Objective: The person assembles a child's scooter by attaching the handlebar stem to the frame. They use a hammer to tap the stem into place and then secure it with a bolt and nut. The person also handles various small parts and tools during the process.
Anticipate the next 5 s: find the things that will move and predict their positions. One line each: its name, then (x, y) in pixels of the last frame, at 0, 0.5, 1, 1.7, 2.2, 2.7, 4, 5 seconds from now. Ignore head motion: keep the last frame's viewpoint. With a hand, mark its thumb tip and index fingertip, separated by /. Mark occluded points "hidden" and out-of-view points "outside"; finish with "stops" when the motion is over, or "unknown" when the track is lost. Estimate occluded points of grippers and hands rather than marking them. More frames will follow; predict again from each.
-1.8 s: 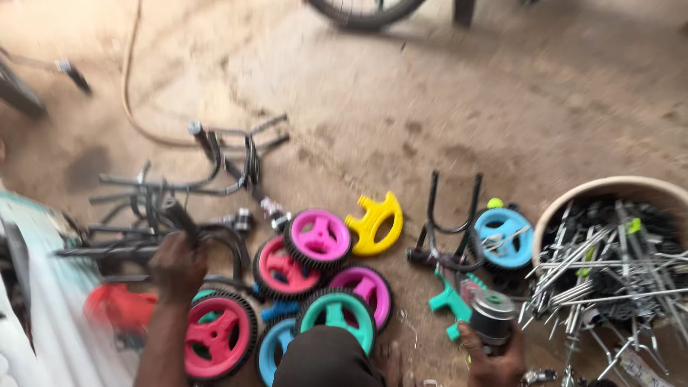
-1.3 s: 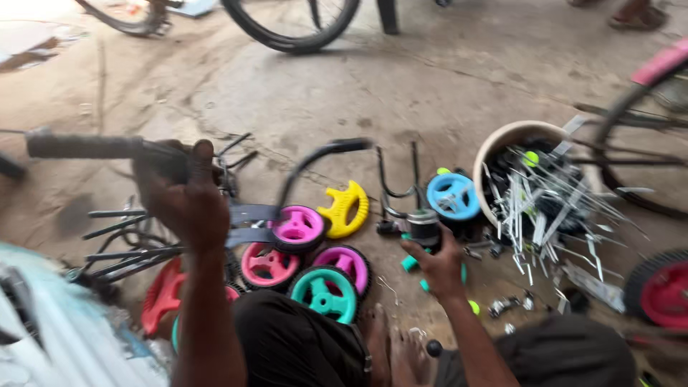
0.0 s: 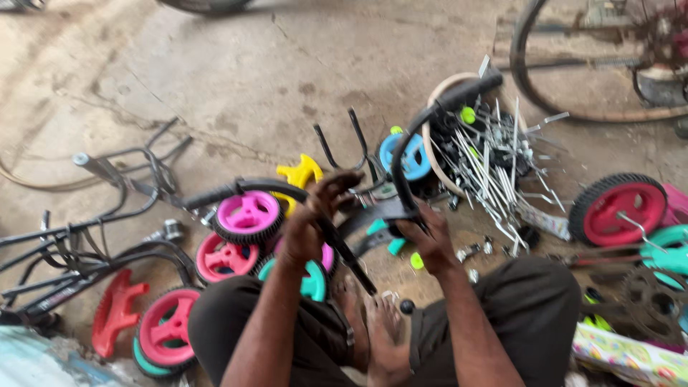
black handlebar with fork: (371, 220) (379, 209) (386, 219) (386, 200) outside (571, 311) (486, 335) (486, 335)
black scooter frame with stickers: (363, 188) (359, 179) (362, 184) (372, 182) (351, 175) (352, 184) (380, 185) (363, 179)
metal sprocket stand: (636, 301) (636, 301) (636, 301) (636, 301) (636, 301) (636, 301) (629, 298) (564, 302)
left hand: (321, 208)/(350, 172) (344, 221)/(363, 182) (366, 198)/(376, 187) (356, 172)/(369, 169) (322, 147)/(330, 137) (309, 152)/(317, 152) (423, 226)/(405, 190) (370, 163)/(356, 147)
right hand: (400, 223)/(399, 203) (404, 201)/(391, 199) (399, 216)/(395, 212) (394, 203)/(392, 200) (626, 212)/(627, 216) (539, 334)/(539, 337) (570, 292)/(599, 287) (569, 306)/(585, 293)

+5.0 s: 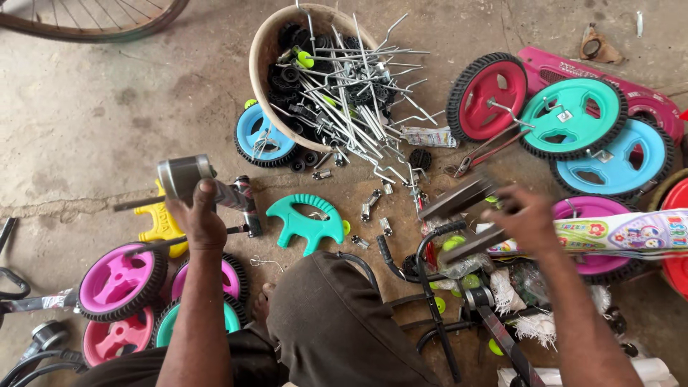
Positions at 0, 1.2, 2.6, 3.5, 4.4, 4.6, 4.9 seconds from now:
black scooter frame with stickers: (215, 199) (224, 217) (242, 222) (248, 232) (246, 220) stops
metal sprocket stand: (478, 215) (362, 217) (361, 197) stops
hammer: (452, 214) (452, 214) (481, 188) (374, 202) (364, 196) (367, 197) (372, 195)
left hand: (206, 182)/(191, 165) (276, 219)/(278, 202) (308, 214)/(307, 207) stops
right hand: (486, 215)/(496, 195) (363, 240)/(365, 240) (464, 203)/(467, 193) (382, 222)/(389, 196) (371, 221)/(377, 186) (372, 221)/(379, 193) (374, 219)/(382, 193)

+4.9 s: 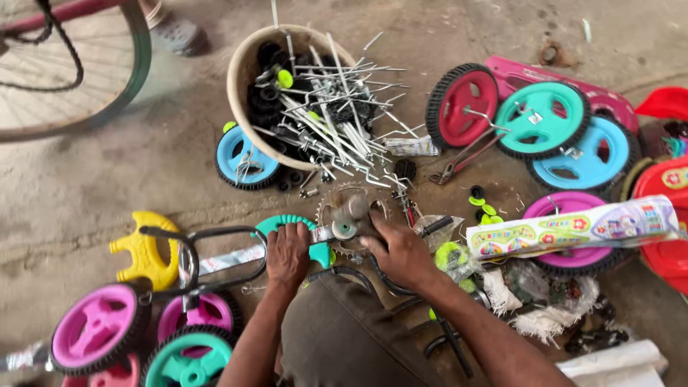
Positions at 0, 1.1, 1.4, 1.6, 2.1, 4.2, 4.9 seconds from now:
black handlebar with fork: (414, 306) (414, 306) (414, 306) (415, 303) (418, 298) hidden (97, 357)
black scooter frame with stickers: (237, 256) (234, 269) (252, 251) (211, 241) (201, 242) (221, 227) (214, 215)
hammer: (358, 213) hidden hidden hidden (389, 292) hidden hidden
left hand: (301, 237)/(300, 232) (220, 243)/(218, 208) (234, 220)/(221, 200) (217, 214)/(205, 212) (196, 237)/(183, 216) (263, 201)/(234, 185) (238, 209)/(224, 200)
right hand: (363, 236)/(368, 210) (365, 251)/(366, 238) (351, 251)/(350, 240) (374, 279)/(371, 269) (427, 303)/(435, 286) unknown

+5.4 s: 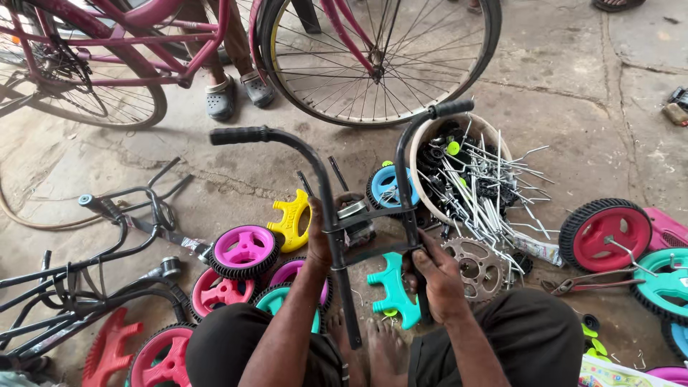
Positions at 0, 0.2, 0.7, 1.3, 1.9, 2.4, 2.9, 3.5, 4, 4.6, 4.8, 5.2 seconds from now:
black handlebar with fork: (373, 231) (368, 232) (369, 228) (365, 228) (364, 232) (362, 238) (356, 236) (350, 200) (355, 221) (354, 232) stops
black scooter frame with stickers: (353, 215) (353, 226) (361, 231) (360, 230) (352, 224) (349, 219) (350, 215) (338, 181) (333, 182) (338, 187) stops
left hand: (310, 201)/(359, 197) (314, 201)/(358, 202) (309, 202)/(365, 206) (355, 220)/(349, 209) (336, 216)/(347, 220) (332, 216)/(347, 223) (352, 240)/(344, 222) (347, 213)/(339, 193) (351, 238)/(340, 215) (350, 248)/(338, 233) (348, 249)/(336, 241) (354, 255)/(340, 244)
right hand: (416, 252)/(412, 230) (412, 253)/(407, 228) (408, 250)/(407, 227) (399, 250)/(401, 228) (396, 257)/(400, 230) (396, 270)/(403, 249) (384, 266)/(394, 248) (364, 228)/(378, 203) (363, 245)/(376, 230) (369, 250)/(378, 236) (370, 252)/(377, 239) (377, 246)/(382, 233)

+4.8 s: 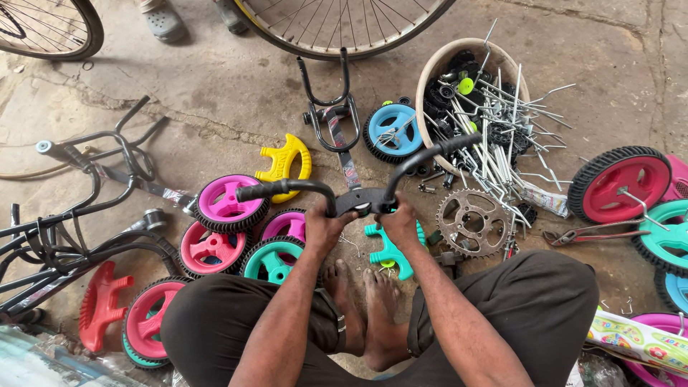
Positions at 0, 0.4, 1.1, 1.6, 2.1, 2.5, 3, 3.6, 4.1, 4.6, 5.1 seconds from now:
small metal bolt: hidden hidden hidden hidden hidden hidden hidden hidden hidden (418, 185) (400, 204)
left hand: (356, 216)/(342, 207) (362, 222)/(346, 210) (347, 225)/(342, 203) (357, 238)/(346, 209) (344, 237)/(327, 227) (350, 223)/(334, 214) (345, 212)/(339, 211) (345, 212)/(345, 215) (349, 213)/(345, 206) (356, 211)/(355, 202) (351, 212)/(350, 199)
right hand: (377, 216)/(384, 202) (384, 209)/(390, 195) (375, 221)/(372, 201) (378, 221)/(383, 199) (503, 195)/(504, 174) (433, 198)/(428, 193) (433, 192)/(432, 190) (419, 194)/(429, 189) (424, 203)/(424, 201) (424, 188)/(419, 186) (382, 220)/(380, 212)

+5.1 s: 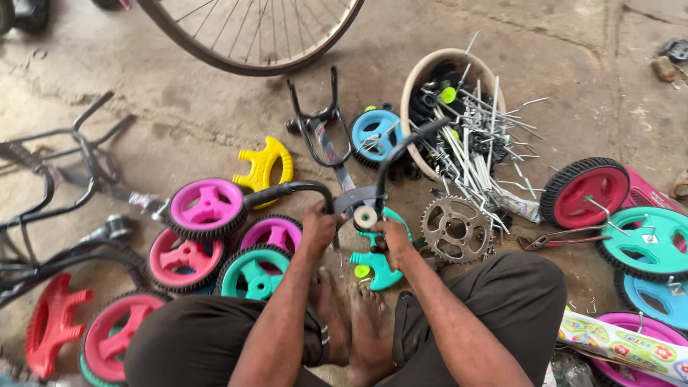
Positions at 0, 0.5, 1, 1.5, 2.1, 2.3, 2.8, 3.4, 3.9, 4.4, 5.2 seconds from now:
black handlebar with fork: (356, 199) (350, 207) (355, 213) (360, 213) (361, 210) (361, 212) (360, 212) (363, 211) (363, 210) (359, 213) (346, 218)
small metal bolt: (392, 207) (374, 228) (377, 226) hidden hidden hidden hidden (368, 227) (372, 225) (367, 210) hidden
left hand: (343, 214)/(341, 201) (336, 222)/(335, 207) (352, 230)/(341, 211) (350, 227)/(343, 206) (351, 228)/(342, 207) (353, 227)/(342, 206) (353, 227)/(344, 206) (357, 229)/(345, 204) (356, 227)/(344, 205) (356, 226)/(345, 204) (354, 225)/(349, 213)
right hand: (373, 222)/(371, 214) (358, 239)/(360, 223) (355, 228)/(361, 224) (381, 229)/(382, 223) (379, 218)/(385, 207) (384, 226)/(390, 218) (378, 231)/(378, 221) (360, 228)/(362, 225) (367, 230)/(371, 224) (375, 217)/(374, 210) (355, 212)/(358, 209)

